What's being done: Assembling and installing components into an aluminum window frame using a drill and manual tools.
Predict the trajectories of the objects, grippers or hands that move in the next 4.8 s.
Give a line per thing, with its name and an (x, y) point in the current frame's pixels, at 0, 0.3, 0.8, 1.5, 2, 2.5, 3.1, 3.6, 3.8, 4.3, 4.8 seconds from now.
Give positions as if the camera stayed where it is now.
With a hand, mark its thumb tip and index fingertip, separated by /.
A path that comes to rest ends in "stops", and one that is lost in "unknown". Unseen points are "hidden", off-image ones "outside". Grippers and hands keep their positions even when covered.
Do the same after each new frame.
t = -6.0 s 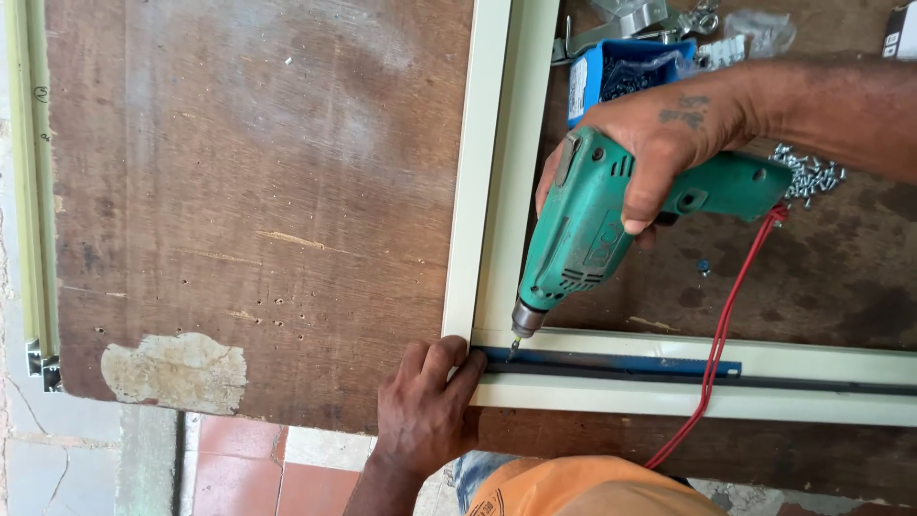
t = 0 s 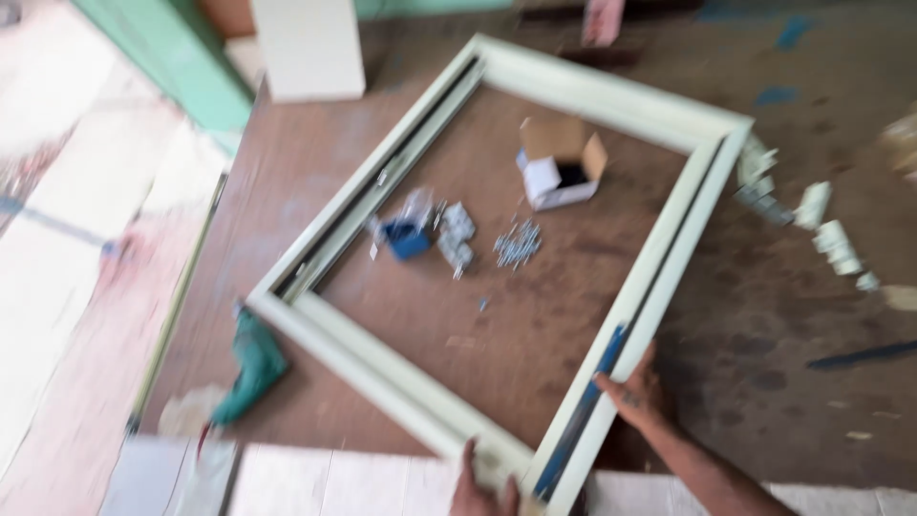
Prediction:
cream aluminum window frame: (504, 258) (509, 252) (504, 248) (511, 239) (463, 274) (505, 278) stops
black sealing strip: (864, 354) (864, 354) (864, 354) (864, 354) (864, 354) outside (585, 380) (555, 405) (551, 410) (546, 426) (537, 417)
left hand: (524, 506)/(492, 460) (523, 490)/(516, 441) (517, 469)/(498, 437) (320, 416)/(291, 406) unknown
right hand: (599, 379)/(652, 341) (641, 363)/(676, 321) (677, 354)/(699, 304) (684, 338)/(716, 305) (719, 383)/(739, 364) (778, 350)/(782, 337) (692, 411)/(687, 397) (708, 440)/(701, 433) (707, 445)/(700, 436) (719, 465)/(715, 457) (710, 462)/(707, 454)

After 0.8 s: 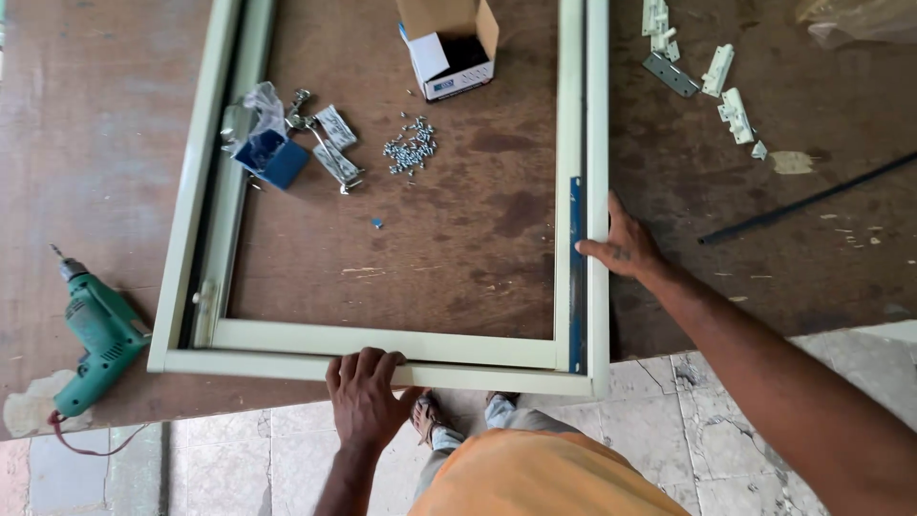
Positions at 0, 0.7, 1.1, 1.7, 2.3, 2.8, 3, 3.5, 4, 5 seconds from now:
cream aluminum window frame: (401, 143) (409, 131) (358, 178) (399, 179) stops
black sealing strip: (810, 199) (810, 199) (810, 199) (903, 119) (467, 308) (441, 330) (442, 332) (443, 343) (427, 340) (552, 279)
left hand: (426, 389)/(403, 362) (197, 372)/(157, 368) unknown
right hand: (585, 247)/(609, 191) (594, 227)/(626, 190) (622, 271)/(643, 249) (677, 240)/(682, 227) (597, 300)/(593, 286) (612, 318)/(607, 312) (611, 321)/(606, 314) (621, 335)/(618, 327) (613, 336)/(611, 329) (672, 311)/(687, 305)

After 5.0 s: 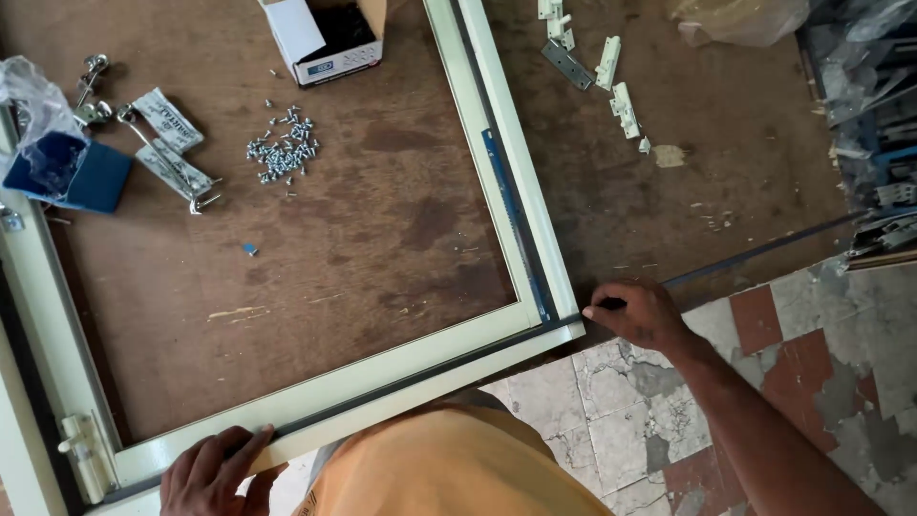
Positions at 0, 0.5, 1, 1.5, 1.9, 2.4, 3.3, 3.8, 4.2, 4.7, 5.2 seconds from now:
black sealing strip: (516, 338) (541, 332) (549, 335) (576, 322) (571, 322) (571, 325) (389, 142) (337, 119) (372, 119) (412, 97) (407, 110)
left hand: (281, 465)/(263, 430) (284, 475)/(266, 441) (420, 397)/(413, 374) (564, 333)/(560, 325) (563, 331)/(560, 322) (558, 332)/(557, 324) (307, 430)/(294, 420) (302, 434)/(292, 433) (324, 420)/(312, 415) (353, 397)/(339, 391) (351, 396)/(340, 393)
right hand: (587, 310)/(596, 299) (591, 313)/(597, 308) (593, 316)/(599, 314) (594, 318)/(601, 315) (592, 316)/(598, 311) (591, 316)/(596, 311) (472, 199)/(456, 136) (471, 166)/(481, 128) (459, 174)/(468, 134) (464, 175)/(460, 140) (488, 135)/(469, 132)

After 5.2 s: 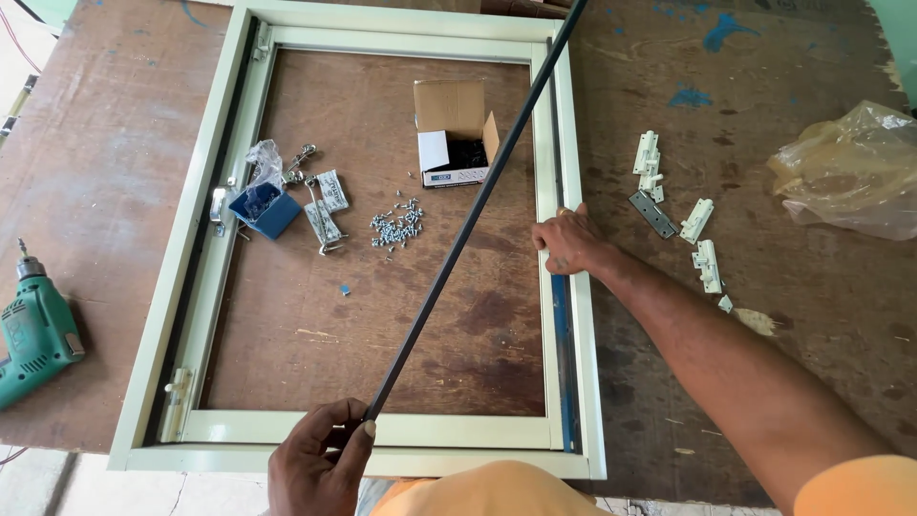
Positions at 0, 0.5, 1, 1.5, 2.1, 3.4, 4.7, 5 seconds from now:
blue hacksaw blade: (562, 351) (562, 351) (562, 351) (562, 351) (552, 333) (477, 252) (440, 286) (425, 291)
black sealing strip: (473, 215) (419, 250) (416, 253) (415, 249) (439, 232) (327, 220) (386, 301) (395, 301)
left hand: (368, 419)/(362, 415) (347, 423)/(341, 414) (345, 428)/(341, 420) (343, 432)/(341, 422) (353, 430)/(349, 422) (276, 434)/(269, 423) (376, 308)/(387, 290) (386, 305)/(396, 294)
right hand: (563, 258)/(547, 252) (561, 418)/(541, 397) (546, 408)/(563, 401) (574, 417)/(571, 408) (542, 414)/(559, 407) (406, 268)/(414, 268) (440, 421)/(459, 349) (426, 450)/(438, 373)

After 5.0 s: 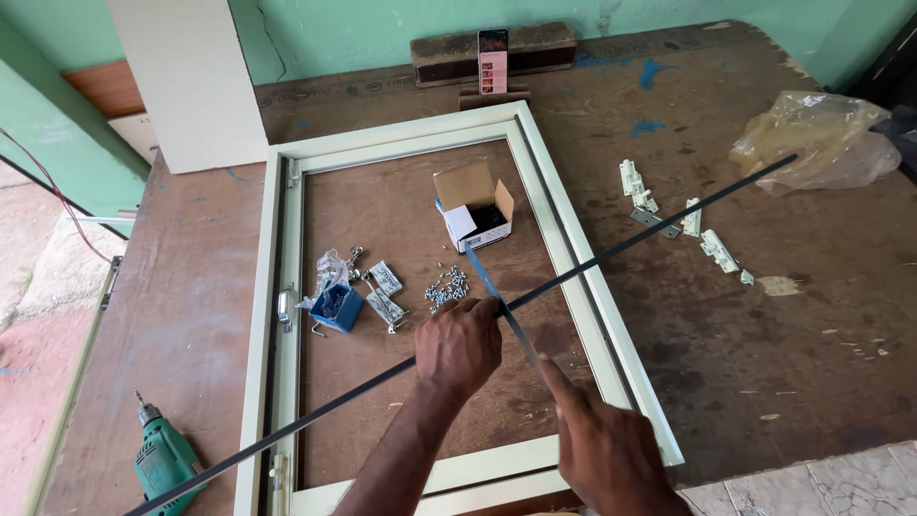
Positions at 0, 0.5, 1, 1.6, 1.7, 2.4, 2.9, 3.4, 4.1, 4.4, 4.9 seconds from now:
blue hacksaw blade: (506, 312) (520, 333) (516, 321) (531, 343) (502, 297) (591, 166) (767, 64) (491, 248) (531, 325) (507, 323) (597, 255)
black sealing strip: (494, 312) (495, 317) (502, 317) (496, 324) (498, 313) (502, 315) (532, 130) (354, 279) (417, 407) (420, 415) (456, 439)
black sealing strip: hidden hidden hidden hidden hidden hidden (532, 137) (354, 285) (417, 407) (420, 415) (456, 439)
left hand: (490, 316)/(492, 309) (488, 315)/(499, 308) (492, 323)/(505, 315) (499, 326)/(506, 317) (498, 325)/(507, 316) (513, 314)/(518, 312) (299, 88)/(312, 67) (43, 209)/(67, 188) (373, 419)/(360, 417) (445, 423)/(436, 418) (553, 395)/(539, 391)
right hand: (563, 415)/(550, 349) (578, 423)/(549, 347) (563, 398)/(546, 332) (588, 428)/(553, 345) (586, 416)/(565, 351) (599, 329)/(579, 275) (694, 221)/(713, 204) (534, 343)/(526, 310) (580, 396)/(570, 378) (576, 385)/(569, 373) (624, 370)/(623, 333)

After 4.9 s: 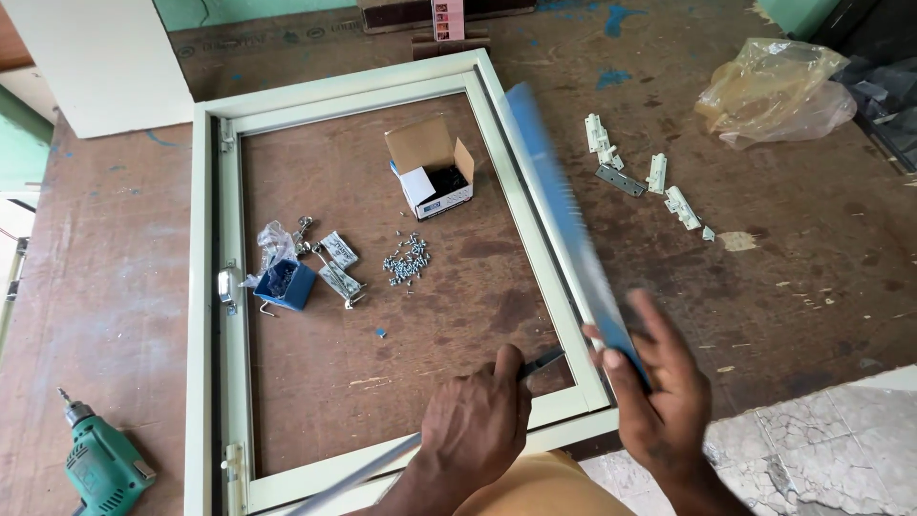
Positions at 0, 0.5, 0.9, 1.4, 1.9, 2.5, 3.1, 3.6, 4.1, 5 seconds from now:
blue hacksaw blade: (573, 236) (502, 302) (538, 362) (542, 382) (480, 335) (532, 282) (580, 270) (610, 263) stops
black sealing strip: (423, 437) (426, 447) (411, 454) (425, 453) (414, 456) (418, 447) (474, 305) (506, 223) (413, 197) (473, 361)
black sealing strip: (423, 437) (427, 448) (415, 454) (431, 450) (418, 456) (418, 454) (473, 312) (505, 227) (386, 229) (390, 234)
left hand: (525, 386)/(510, 381) (523, 389)/(516, 379) (516, 392)/(508, 384) (504, 398)/(495, 380) (506, 395)/(497, 376) (509, 376)/(492, 371) (504, 393)/(502, 388) (570, 379)/(570, 350) (527, 378)/(509, 384) (452, 364)/(441, 330)
right hand: (599, 359)/(598, 320) (559, 404)/(548, 345) (627, 464)/(590, 406) (581, 413)/(548, 360) (569, 435)/(545, 384) (556, 361)/(555, 316) (604, 307)/(618, 273) (538, 294)/(525, 293) (524, 304)/(508, 304) (585, 347)/(573, 336)

